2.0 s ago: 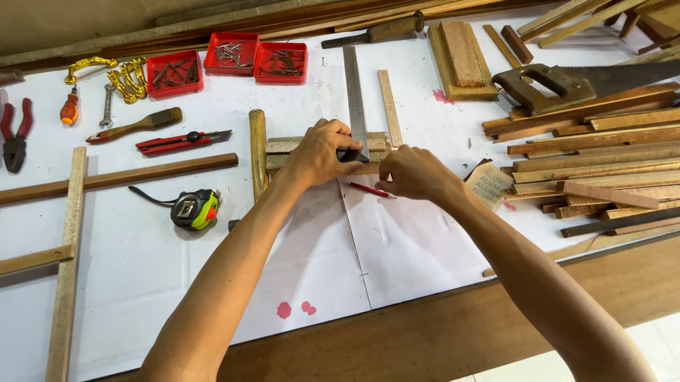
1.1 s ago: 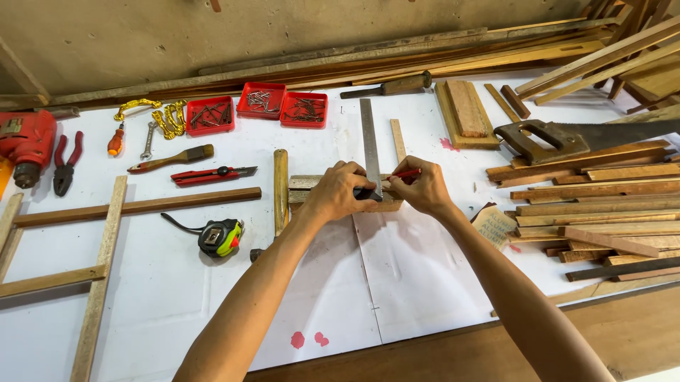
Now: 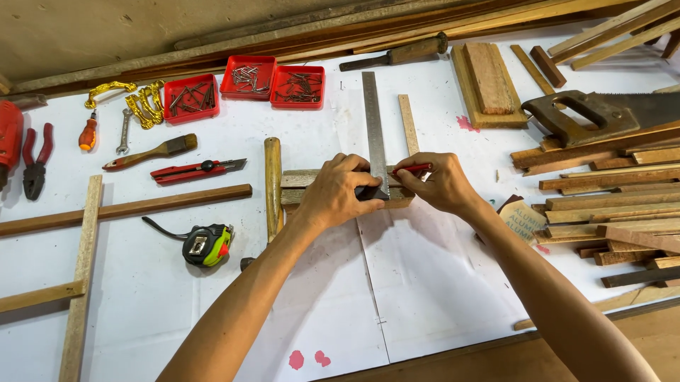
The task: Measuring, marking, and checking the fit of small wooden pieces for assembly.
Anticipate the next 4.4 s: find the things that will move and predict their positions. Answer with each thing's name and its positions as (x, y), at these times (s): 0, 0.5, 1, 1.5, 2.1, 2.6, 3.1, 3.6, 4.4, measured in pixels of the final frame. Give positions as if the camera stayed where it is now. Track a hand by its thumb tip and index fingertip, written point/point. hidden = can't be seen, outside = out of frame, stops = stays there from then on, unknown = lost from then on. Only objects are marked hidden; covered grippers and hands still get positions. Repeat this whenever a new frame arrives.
metal try square with dark handle: (375, 143) (375, 144) (374, 145) (371, 145) (359, 138) (264, 179) (233, 204) (256, 190) (256, 190)
red pencil: (412, 169) (416, 180) (411, 175) (395, 237) (400, 241) stops
short pale wooden strip: (302, 179) (302, 179) (302, 179) (302, 179) (302, 179) (302, 179) (302, 179) (302, 179) (356, 178)
left hand: (381, 209)/(378, 187) (381, 209)/(376, 187) (380, 209)/(376, 187) (372, 207)/(372, 187) (360, 209)/(356, 191) (276, 255)/(268, 233) (240, 272)/(235, 251) (287, 231)/(278, 212) (327, 188)/(320, 181)
right hand: (400, 173)/(398, 170) (401, 185)/(397, 179) (399, 184)/(406, 191) (386, 243)/(411, 249) (394, 210)/(395, 199) (286, 252)/(267, 221) (253, 281)/(240, 239) (313, 222)/(295, 186) (387, 183)/(385, 170)

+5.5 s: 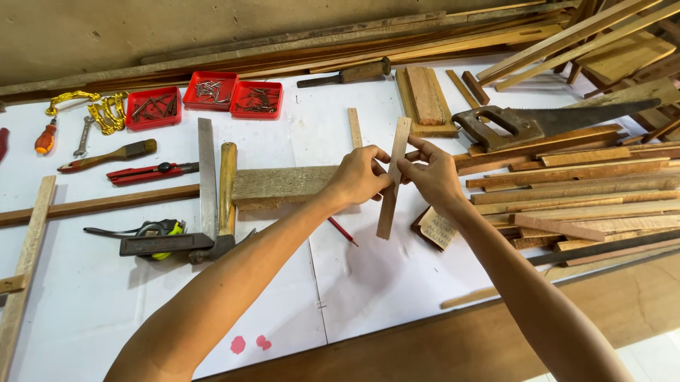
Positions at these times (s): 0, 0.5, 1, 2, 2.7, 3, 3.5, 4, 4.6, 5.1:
short pale wooden strip: (394, 178) (385, 140) (379, 149) (365, 146) stops
long brown wooden slat: hidden hidden hidden hidden hidden (604, 237) (561, 214) (537, 206) (545, 223) (529, 221)
long pale wooden slat: hidden hidden hidden hidden hidden hidden hidden hidden (602, 191) (569, 191)
left hand: (390, 178)/(388, 164) (382, 137)/(378, 124) (380, 154)/(368, 145) (368, 147)/(360, 138) (486, 242)/(483, 225) (524, 263)/(521, 246) (535, 191)/(543, 206) (518, 204)/(521, 206) (532, 229)/(529, 221) (511, 198)/(516, 194)
right hand: (399, 162)/(409, 135) (386, 134)/(382, 125) (377, 144)/(382, 133) (373, 162)/(373, 140) (527, 272)/(527, 243) (579, 297)/(588, 266) (583, 219)/(578, 207) (565, 208)/(556, 198) (577, 215)/(574, 210) (575, 214)/(564, 204)

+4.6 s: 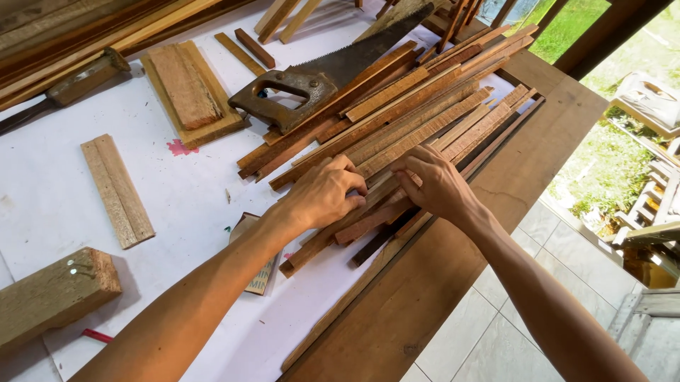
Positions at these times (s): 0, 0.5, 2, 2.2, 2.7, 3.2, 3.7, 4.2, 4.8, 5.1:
short brown wooden strip: hidden hidden hidden hidden (368, 173) (367, 167) (348, 143) (108, 270) outside outside
long brown wooden slat: (367, 204) (360, 205) (370, 202) (368, 204) (363, 206) (404, 169) stops
long pale wooden slat: (409, 140) (386, 147) (399, 129) (403, 128) (394, 131) stops
left hand: (363, 206)/(361, 195) (338, 174)/(342, 166) (366, 156)/(357, 155) (355, 154)/(344, 168) (343, 153)/(333, 157) (344, 184)/(337, 190) (288, 198)/(290, 206) (109, 328)/(120, 332) outside outside
right hand: (397, 174)/(394, 169) (398, 170)/(385, 162) (407, 174)/(395, 160) (407, 177)/(398, 162) (404, 177)/(391, 157) (403, 178)/(397, 151) (389, 126)/(430, 70) (199, 190)/(180, 125) (11, 320)/outside (86, 303)/(24, 266)

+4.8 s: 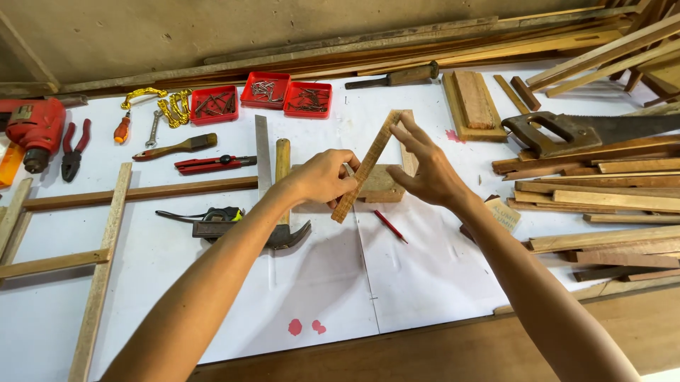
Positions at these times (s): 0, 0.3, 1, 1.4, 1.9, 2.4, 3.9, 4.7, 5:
metal try square with dark handle: (263, 175) (263, 175) (263, 175) (263, 175) (263, 175) (269, 167) (287, 224) (278, 178) (304, 165)
left hand: (355, 183)/(357, 177) (338, 178)/(347, 172) (342, 179)/(339, 166) (335, 183)/(334, 181) (270, 186)/(263, 176) (273, 197)/(262, 181) (277, 242)/(278, 227) (326, 180)/(318, 175) (353, 169)/(340, 160)
right hand: (389, 170)/(391, 123) (396, 188)/(391, 151) (400, 176)/(391, 169) (395, 184)/(393, 176) (306, 192)/(299, 174) (282, 208)/(267, 182) (342, 189)/(353, 188) (349, 165)/(356, 164) (393, 163)/(395, 156)

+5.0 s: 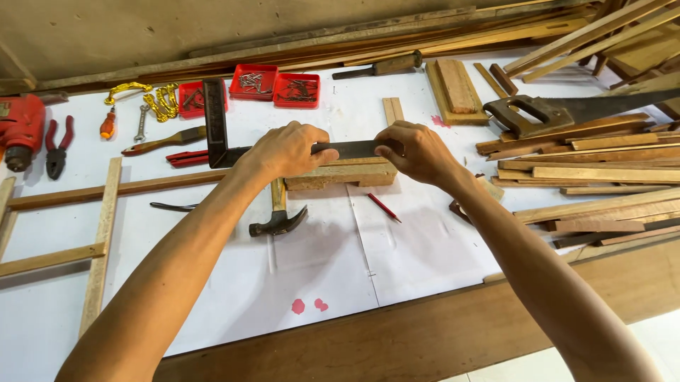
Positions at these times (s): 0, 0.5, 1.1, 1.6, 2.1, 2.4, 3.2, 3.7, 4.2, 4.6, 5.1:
red pencil: (384, 207) (384, 207) (384, 207) (384, 207) (384, 207) (384, 207) (379, 191) (391, 155) stops
left hand: (336, 157)/(323, 148) (334, 159)/(331, 150) (330, 159)/(327, 154) (329, 162)/(324, 154) (342, 159)/(342, 168) (345, 162)/(346, 168) stops
right hand: (377, 150)/(379, 143) (380, 148)/(371, 143) (377, 152)/(375, 150) (375, 153)/(379, 153) (376, 154)/(383, 153) (374, 162)/(379, 158) (388, 203)/(393, 202) (381, 161)/(382, 158) stops

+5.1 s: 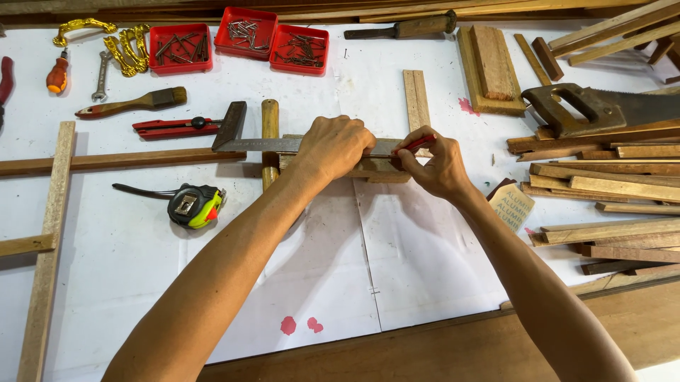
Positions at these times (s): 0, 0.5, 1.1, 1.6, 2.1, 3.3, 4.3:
metal try square with dark handle: (285, 145) (288, 143) (283, 136) (293, 131) (283, 127) (205, 154) (190, 194)
red pencil: (415, 144) (379, 195) (375, 194) (375, 194) (375, 194) hidden (382, 198)
left hand: (358, 145)/(362, 155) (357, 141)/(359, 154) (347, 153)/(355, 150) (290, 142)/(293, 123) (283, 138)/(284, 119) (198, 179)/(172, 163) (367, 196)/(350, 195)
right hand: (401, 151)/(405, 147) (389, 206)/(391, 200) (362, 145)/(364, 136) (340, 138)/(343, 131) (342, 131)/(343, 126) (237, 167)/(217, 140) (385, 185)/(387, 183)

